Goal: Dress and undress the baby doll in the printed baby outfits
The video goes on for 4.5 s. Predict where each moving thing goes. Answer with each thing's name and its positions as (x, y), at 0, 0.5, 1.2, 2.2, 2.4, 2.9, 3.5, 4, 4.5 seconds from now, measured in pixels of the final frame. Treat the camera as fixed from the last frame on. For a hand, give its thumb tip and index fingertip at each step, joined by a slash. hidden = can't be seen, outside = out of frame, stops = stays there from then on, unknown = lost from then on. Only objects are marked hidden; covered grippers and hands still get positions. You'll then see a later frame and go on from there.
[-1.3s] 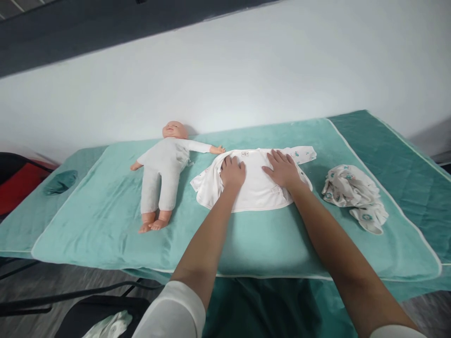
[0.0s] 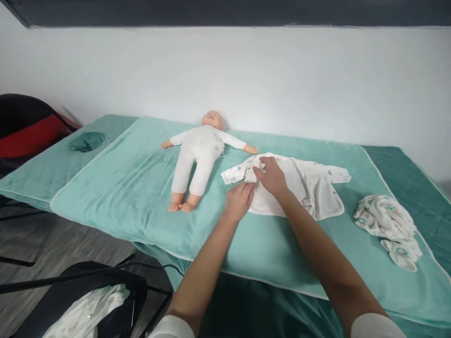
baby doll: (201, 148) (201, 148) (201, 148) (208, 153) (239, 158) (291, 179) (293, 174) (300, 174) (301, 175)
printed baby shirt: (290, 185) (292, 179) (289, 182) (267, 184) (267, 184) (267, 184) (256, 184) (266, 191) (266, 191)
left hand: (253, 189)/(255, 185) (244, 184)/(245, 181) (233, 190)/(239, 185) (192, 148)/(200, 157) (225, 156)/(233, 161) (281, 179)/(277, 176) (269, 179)/(273, 177) (239, 168)/(241, 170) (238, 166)/(239, 169)
right hand: (255, 168)/(258, 161) (265, 160)/(266, 160) (248, 172)/(246, 162) (214, 125)/(220, 122) (247, 124)/(254, 121) (298, 147)/(305, 138) (252, 164)/(252, 156) (254, 165)/(253, 158) (257, 164)/(261, 161)

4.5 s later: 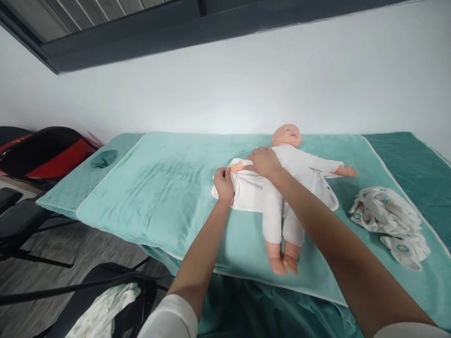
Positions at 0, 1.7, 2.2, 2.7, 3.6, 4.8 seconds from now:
baby doll: (290, 173) (283, 176) hidden hidden (268, 188) (270, 183)
printed baby shirt: (251, 192) (254, 186) (248, 185) (272, 179) (301, 186) (302, 172)
left hand: (227, 170)/(228, 172) (240, 170)/(241, 170) (247, 151)/(246, 153) (264, 160)/(266, 156) (295, 159)/(302, 155) (286, 152)/(292, 153)
right hand: (245, 166)/(251, 162) (301, 156)/(305, 149) unknown

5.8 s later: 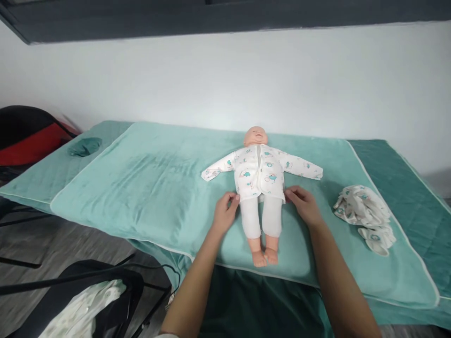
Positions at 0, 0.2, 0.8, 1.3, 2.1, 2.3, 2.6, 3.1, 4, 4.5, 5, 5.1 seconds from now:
printed baby shirt: (259, 170) (257, 171) (258, 172) (260, 174) (260, 172) (261, 172) (261, 173) (263, 174) (264, 166) (266, 165) (277, 165) (278, 164)
left hand: (238, 196)/(238, 202) (237, 201)/(239, 199) (240, 202)/(242, 191) (232, 204)/(237, 195) (196, 175)/(197, 164) (198, 177)/(203, 168) (197, 179)/(201, 168) (236, 173)/(239, 175) (241, 166)/(240, 161) (250, 190)/(255, 180) (233, 177)/(230, 171) (241, 180)/(235, 171)
right hand: (285, 191)/(286, 197) (289, 203)/(285, 198) (289, 202)/(290, 196) (293, 204)/(292, 193) (296, 203)/(298, 192) (297, 197)/(298, 190) (297, 194)/(297, 189) (288, 171)/(280, 175) (284, 175)/(291, 166) (283, 195)/(279, 188) (301, 189)/(306, 185) (297, 190)/(306, 182)

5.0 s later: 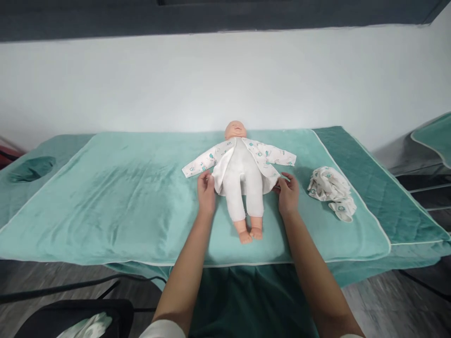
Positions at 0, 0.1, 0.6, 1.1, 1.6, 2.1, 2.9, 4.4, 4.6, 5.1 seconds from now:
printed baby shirt: (250, 158) (251, 157) (260, 159) stops
printed baby pants: (331, 190) (331, 190) (331, 190) (325, 183) (296, 177) (237, 183) (231, 206) (240, 195) (239, 201) (246, 188)
left hand: (213, 176)/(210, 171) (222, 178)/(215, 170) (202, 180)/(196, 174) (215, 182)/(219, 178) (224, 188)/(227, 183) (216, 188)/(215, 182) (207, 128)/(211, 138) (236, 189)/(240, 179) (236, 173)/(243, 162) (239, 174)/(244, 158)
right hand: (278, 178)/(282, 173) (274, 180)/(282, 170) (277, 171)/(274, 173) (321, 185)/(332, 172) (300, 170)/(298, 167) (246, 183)/(247, 171) (233, 145)/(236, 141) (248, 148)/(237, 159) (243, 196)/(235, 193) (259, 177)/(239, 179)

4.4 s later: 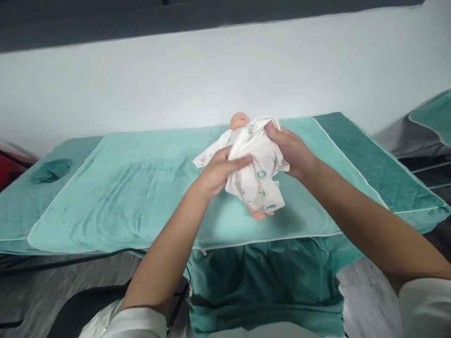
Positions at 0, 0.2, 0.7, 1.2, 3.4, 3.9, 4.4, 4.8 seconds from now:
printed baby pants: (256, 166) (257, 171) (263, 159) (266, 153) (269, 201) (263, 179) (270, 177) (267, 171)
left hand: (254, 160)/(254, 155) (253, 146)/(256, 141) (256, 146)/(256, 137) (254, 147)/(256, 139) (269, 193)/(262, 193) (259, 171)/(258, 167) (263, 179)/(266, 169) (254, 163)/(258, 157)
right hand: (263, 122)/(251, 138) (261, 164)/(251, 168) (274, 146)/(254, 154) (274, 122)/(254, 136) (271, 191)/(270, 190) (270, 172)/(271, 167) unknown

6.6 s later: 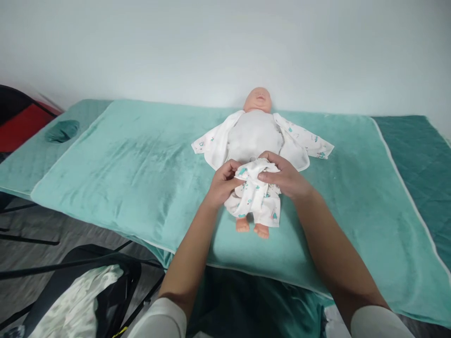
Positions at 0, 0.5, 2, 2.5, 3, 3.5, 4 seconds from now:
left hand: (249, 178)/(241, 174) (257, 177)/(250, 174) (233, 186)/(231, 183) (235, 194)/(232, 195) (259, 185)/(245, 152) (243, 168)/(234, 168) (262, 187)/(256, 183)
right hand: (255, 176)/(261, 170) (258, 171)/(255, 166) (269, 165)/(257, 150) (270, 162)/(256, 153) (258, 172)/(250, 161) (250, 188)/(246, 175) (255, 170)/(250, 163)

